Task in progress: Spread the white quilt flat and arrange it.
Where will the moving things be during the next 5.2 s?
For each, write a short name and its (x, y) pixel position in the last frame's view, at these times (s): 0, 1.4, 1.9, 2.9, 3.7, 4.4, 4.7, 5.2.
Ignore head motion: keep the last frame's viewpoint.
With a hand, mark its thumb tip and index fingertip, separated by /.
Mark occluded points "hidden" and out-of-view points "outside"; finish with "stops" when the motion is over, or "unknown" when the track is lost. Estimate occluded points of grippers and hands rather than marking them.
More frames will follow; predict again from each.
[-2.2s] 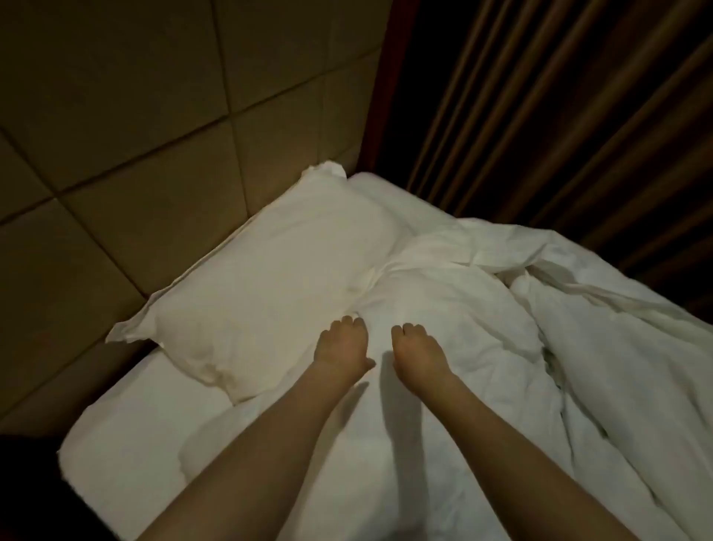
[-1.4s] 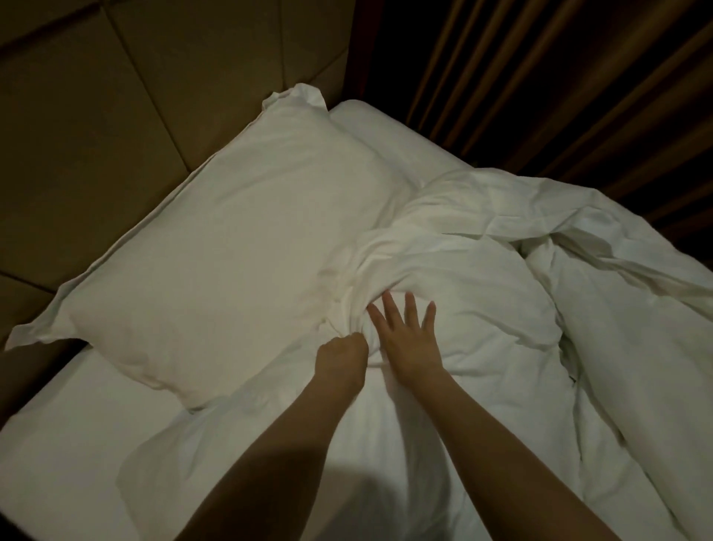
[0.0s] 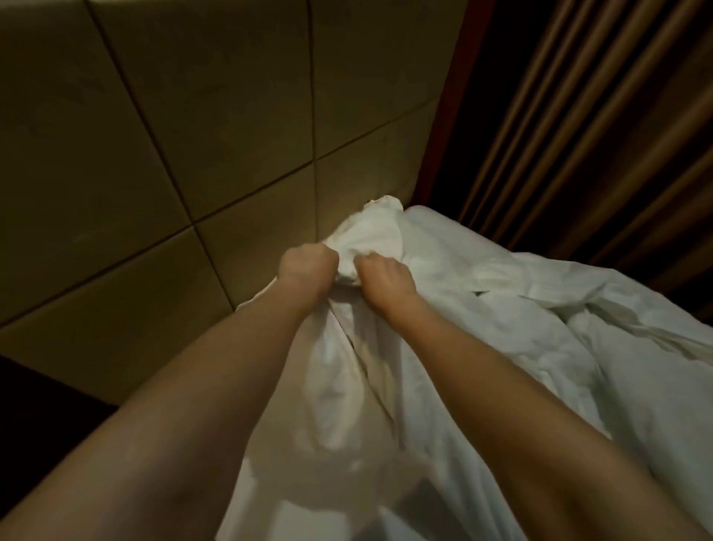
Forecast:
white quilt: (513, 346) (493, 355) (517, 391) (584, 516) outside outside outside outside
left hand: (317, 269)/(320, 266) (378, 341)/(389, 301) (391, 410)/(395, 394) outside/(313, 524) (336, 341)/(346, 331) (309, 511)/(342, 463) (343, 498)/(360, 484) (404, 536)/(415, 526)
right hand: (364, 265)/(360, 259) (406, 359)/(412, 325) (416, 411)/(417, 393) outside (471, 420)/(465, 405) (348, 539)/(355, 509) outside outside

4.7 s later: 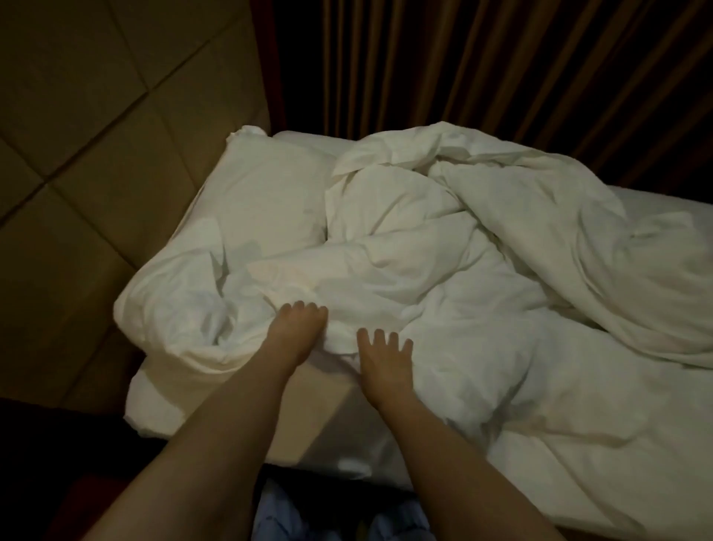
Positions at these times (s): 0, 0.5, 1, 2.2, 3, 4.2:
white quilt: (468, 296) (481, 291) (484, 249) (515, 388) (511, 366) (531, 396)
left hand: (307, 319)/(315, 309) (356, 312)/(361, 306) (418, 159)/(418, 155) outside (501, 497)/(494, 449) outside
right hand: (372, 405)/(369, 360) (396, 346)/(402, 308) (528, 151)/(525, 140) outside (528, 485)/(514, 441) outside

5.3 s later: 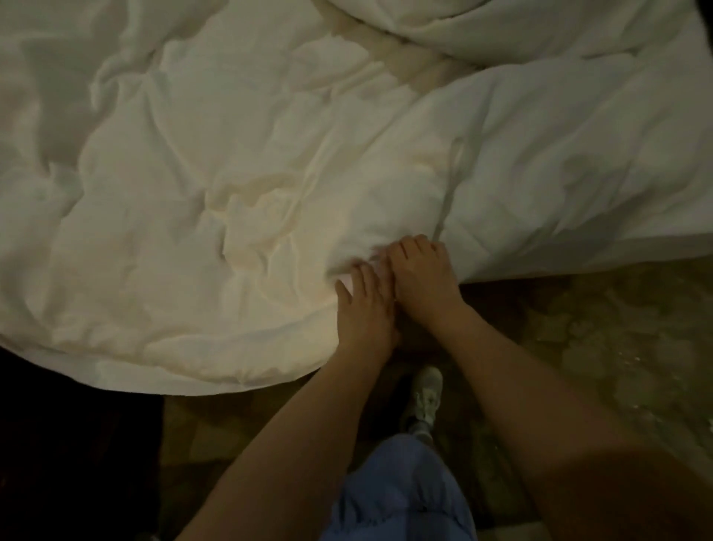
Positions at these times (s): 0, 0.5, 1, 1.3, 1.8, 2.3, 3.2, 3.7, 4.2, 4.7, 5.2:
white quilt: (334, 145) (355, 150) (348, 150) (349, 145) (319, 79) (372, 132) (384, 124) (383, 142) (360, 46) (409, 27) (437, 123)
left hand: (394, 316)/(374, 252) (405, 264)/(393, 219) (371, 264)/(376, 277) (383, 301)/(390, 292) (497, 140)/(485, 121) (523, 313)/(505, 273) (606, 272)/(563, 237) (548, 208)/(550, 206) outside outside outside
right hand: (395, 271)/(399, 268) (405, 275)/(414, 220) (420, 254)/(415, 227) (439, 274)/(434, 252) (611, 76)/(581, 54) (551, 304)/(544, 287) (610, 227)/(584, 198) (589, 174)/(572, 167) outside outside outside

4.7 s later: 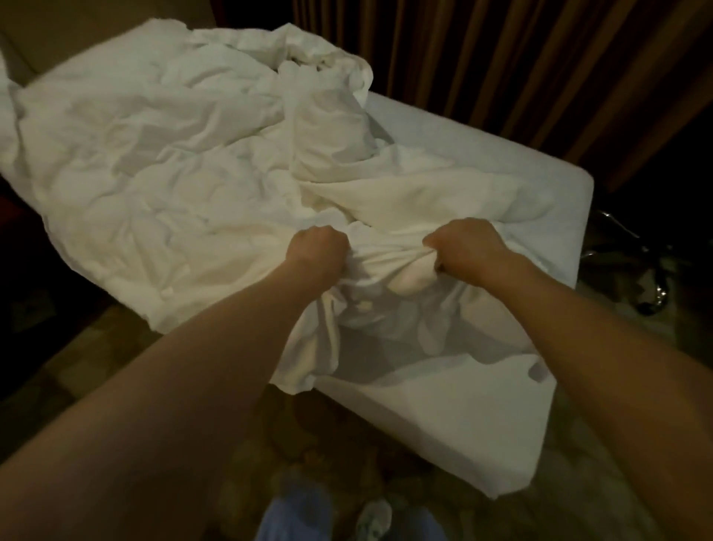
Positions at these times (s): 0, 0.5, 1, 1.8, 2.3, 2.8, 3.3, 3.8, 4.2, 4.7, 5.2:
white quilt: (267, 178) (294, 240) (346, 287) (342, 279) (282, 207) (336, 231) (360, 238) (360, 238) (397, 278) (404, 281) (417, 242)
left hand: (332, 253)/(332, 250) (354, 390)/(352, 365) (381, 532)/(380, 474) (388, 441)/(386, 434) (475, 306)/(466, 292) (483, 407)/(490, 380) (530, 387)/(526, 368) (591, 356)/(566, 331) (568, 333)/(518, 310) (534, 334)/(531, 337) (593, 304)/(575, 306)
right hand: (437, 258)/(436, 256) (429, 392)/(420, 374) (413, 498)/(402, 438) (423, 479)/(424, 453) (547, 284)/(536, 284) (629, 450)/(611, 419) (606, 394)/(579, 352) (629, 347)/(601, 322) (555, 317)/(529, 299) (547, 338)/(528, 330) (601, 295)/(585, 296)

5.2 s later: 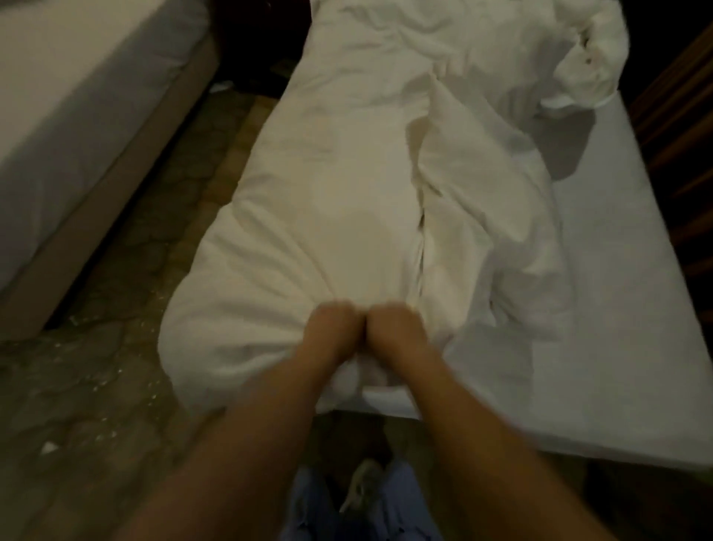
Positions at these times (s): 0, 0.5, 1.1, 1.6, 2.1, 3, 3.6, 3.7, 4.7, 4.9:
white quilt: (390, 178) (393, 229) (399, 223) (386, 236) (393, 246) (492, 266) (531, 230) (529, 234) (517, 233) (532, 232)
left hand: (356, 324)/(356, 319) (328, 429)/(333, 416) (435, 371)/(429, 346) (467, 322)/(447, 305) (474, 344)/(474, 345) (553, 461)/(546, 436) (690, 358)/(646, 311) (670, 343)/(637, 298) (593, 333)/(590, 343) (629, 354)/(620, 343)
right hand: (370, 328)/(372, 324) (343, 444)/(345, 432) (453, 365)/(439, 341) (460, 313)/(447, 297) (472, 323)/(466, 324) (567, 442)/(554, 425) (699, 364)/(662, 325) (679, 328)/(646, 297) (580, 317)/(561, 313) (615, 329)/(589, 319)

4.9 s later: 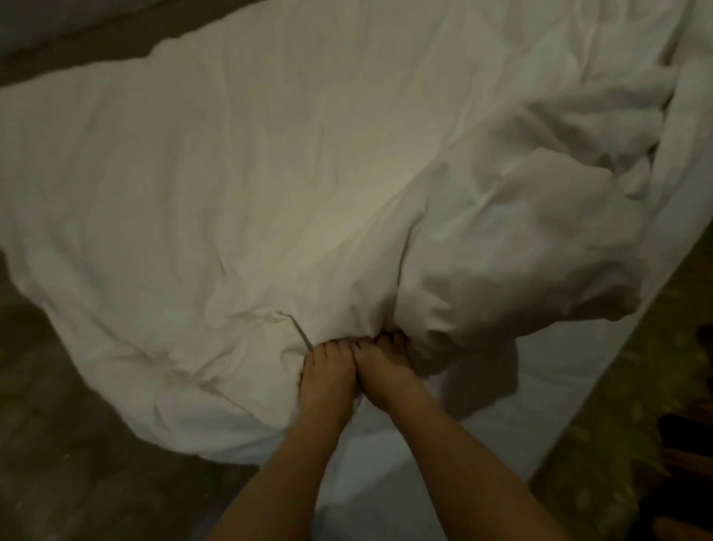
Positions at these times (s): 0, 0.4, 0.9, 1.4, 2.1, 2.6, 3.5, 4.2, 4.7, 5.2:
white quilt: (334, 190) (343, 243) (395, 252) (418, 303) (420, 465) (548, 438) (463, 335) (441, 344) (534, 286) outside
left hand: (348, 404)/(349, 385) (367, 478)/(364, 441) outside/(360, 527) outside/(336, 535) outside outside outside/(491, 535) outside outside outside
right hand: (356, 365)/(351, 340) (392, 473)/(384, 441) outside/(378, 519) outside outside outside outside/(512, 533) (506, 504)/(488, 495) outside outside

